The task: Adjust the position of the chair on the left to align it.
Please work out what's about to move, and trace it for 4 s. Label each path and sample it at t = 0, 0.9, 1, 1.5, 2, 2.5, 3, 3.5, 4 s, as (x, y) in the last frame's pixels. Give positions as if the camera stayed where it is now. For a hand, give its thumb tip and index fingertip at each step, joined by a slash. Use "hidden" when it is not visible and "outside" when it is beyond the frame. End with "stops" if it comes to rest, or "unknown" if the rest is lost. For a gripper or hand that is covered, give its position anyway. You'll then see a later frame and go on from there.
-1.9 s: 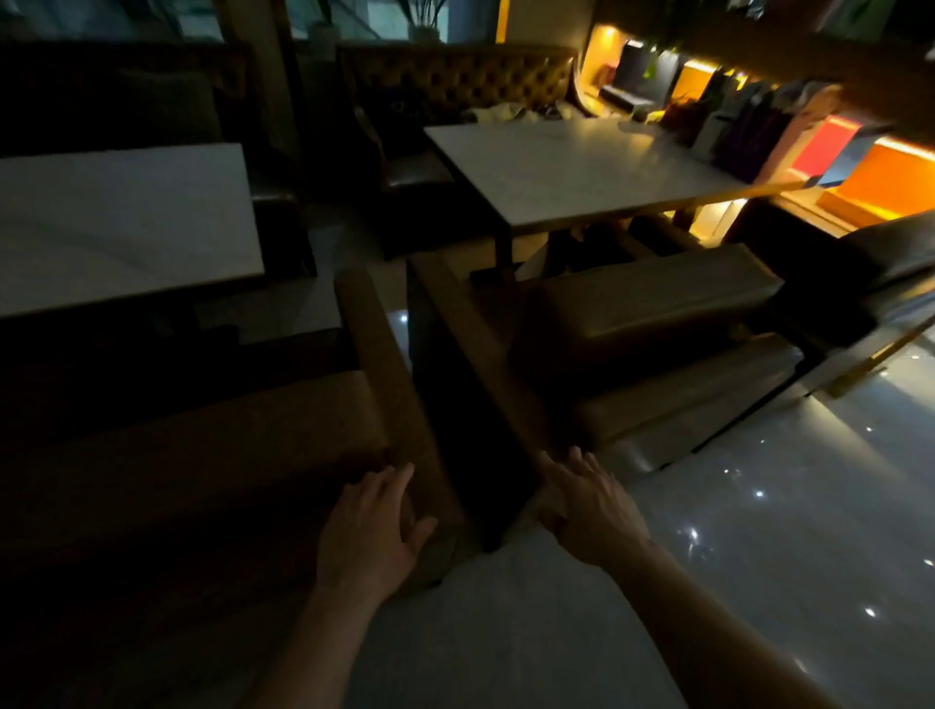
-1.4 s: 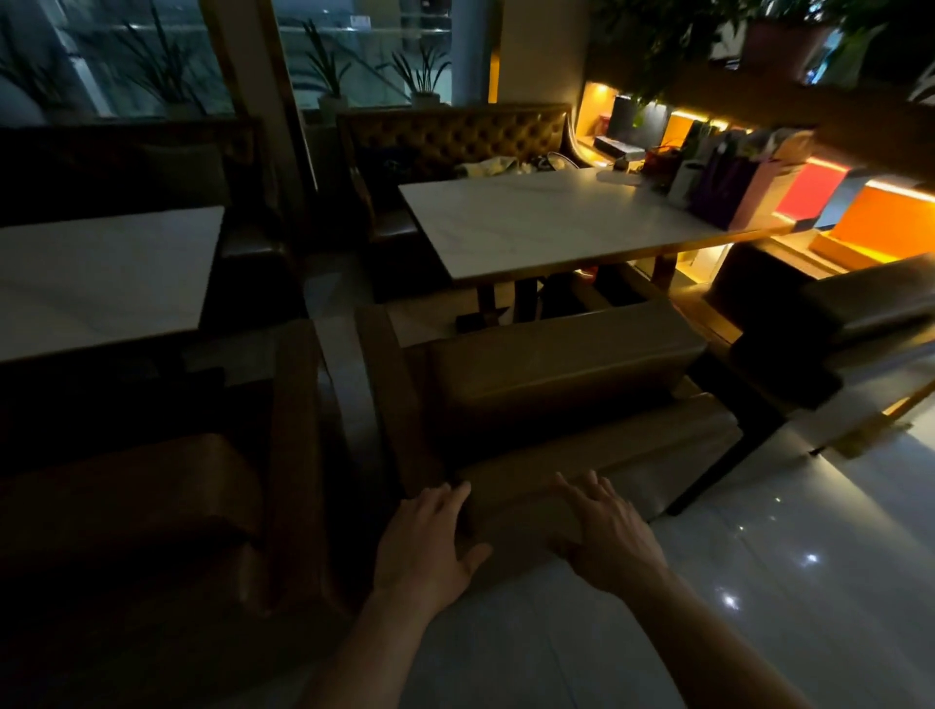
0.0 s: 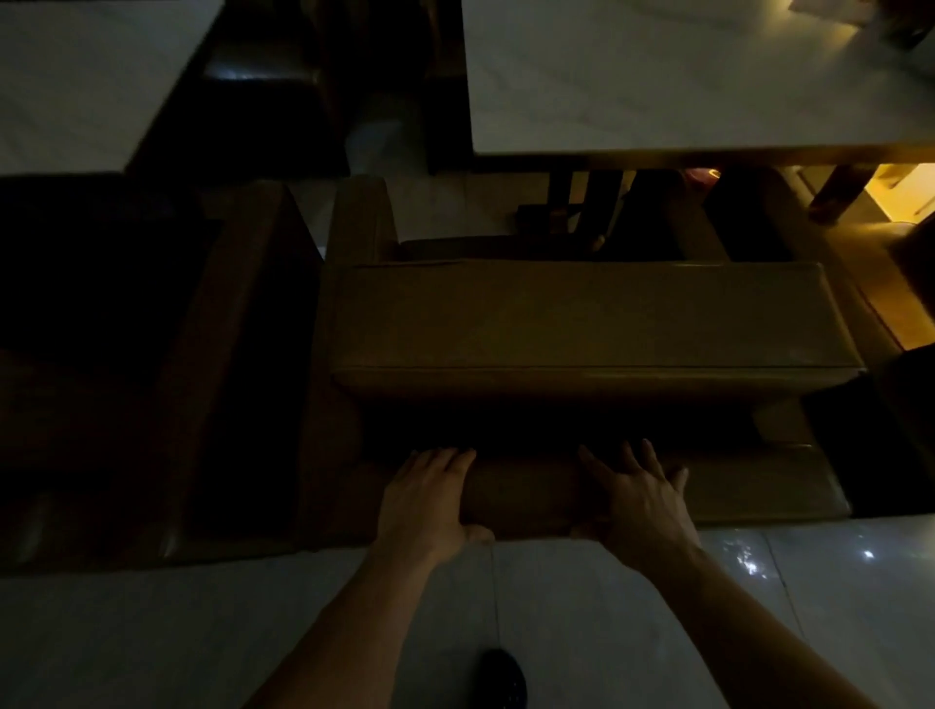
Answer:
brown leather armchair: (577, 358) (542, 412) (542, 409) (544, 369) (540, 362) (542, 373) (533, 371) (531, 375) (522, 372)
left hand: (498, 526)/(475, 437) (416, 604)/(400, 507) (415, 599)/(402, 503) (423, 543)/(407, 452) (424, 546)/(403, 458) (426, 546)/(405, 458) (430, 541)/(412, 454) stops
right hand: (566, 525)/(582, 433) (500, 606)/(523, 509) (501, 606)/(522, 509) (499, 545)/(518, 456) (499, 547)/(522, 460) (503, 548)/(519, 459) stops

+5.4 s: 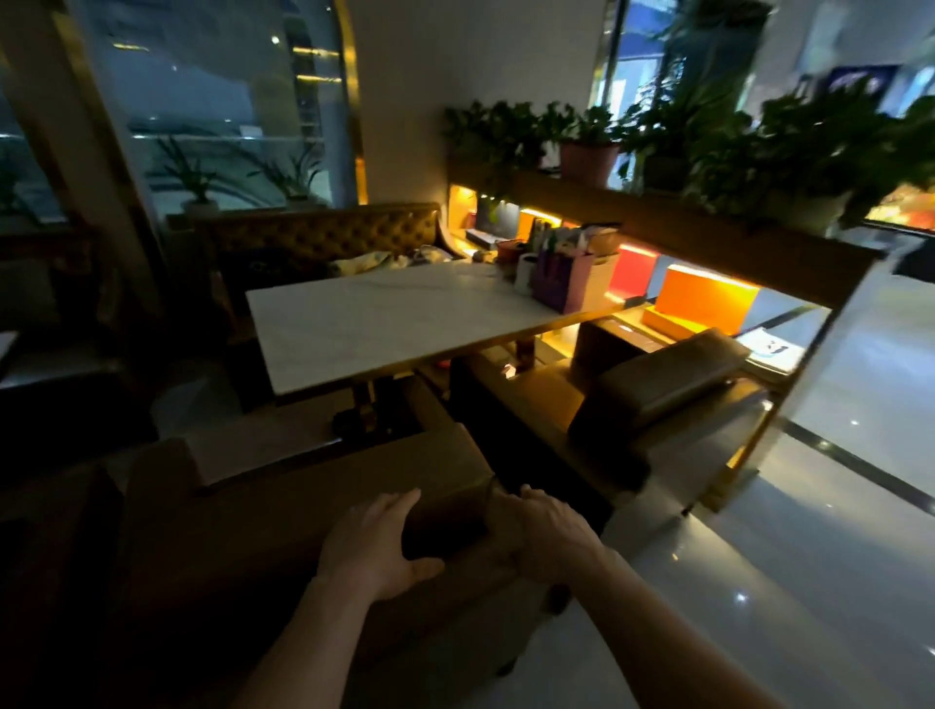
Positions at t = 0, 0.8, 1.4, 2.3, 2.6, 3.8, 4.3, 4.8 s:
brown leather armchair: (628, 417) (628, 417) (628, 417) (624, 429) (621, 424) (614, 440) (614, 439) (620, 447)
left hand: (447, 559)/(421, 480) (789, 468)/(747, 416) (735, 423)/(701, 399) (698, 434)/(666, 412) (696, 436)/(667, 417) (683, 452)/(654, 431) stops
right hand: (502, 549)/(493, 488) (816, 469)/(817, 421) (751, 416)/(741, 388) (712, 425)/(696, 395) (713, 428)/(695, 399) (705, 451)/(686, 424) (703, 447)/(685, 423) (709, 453)/(689, 430)

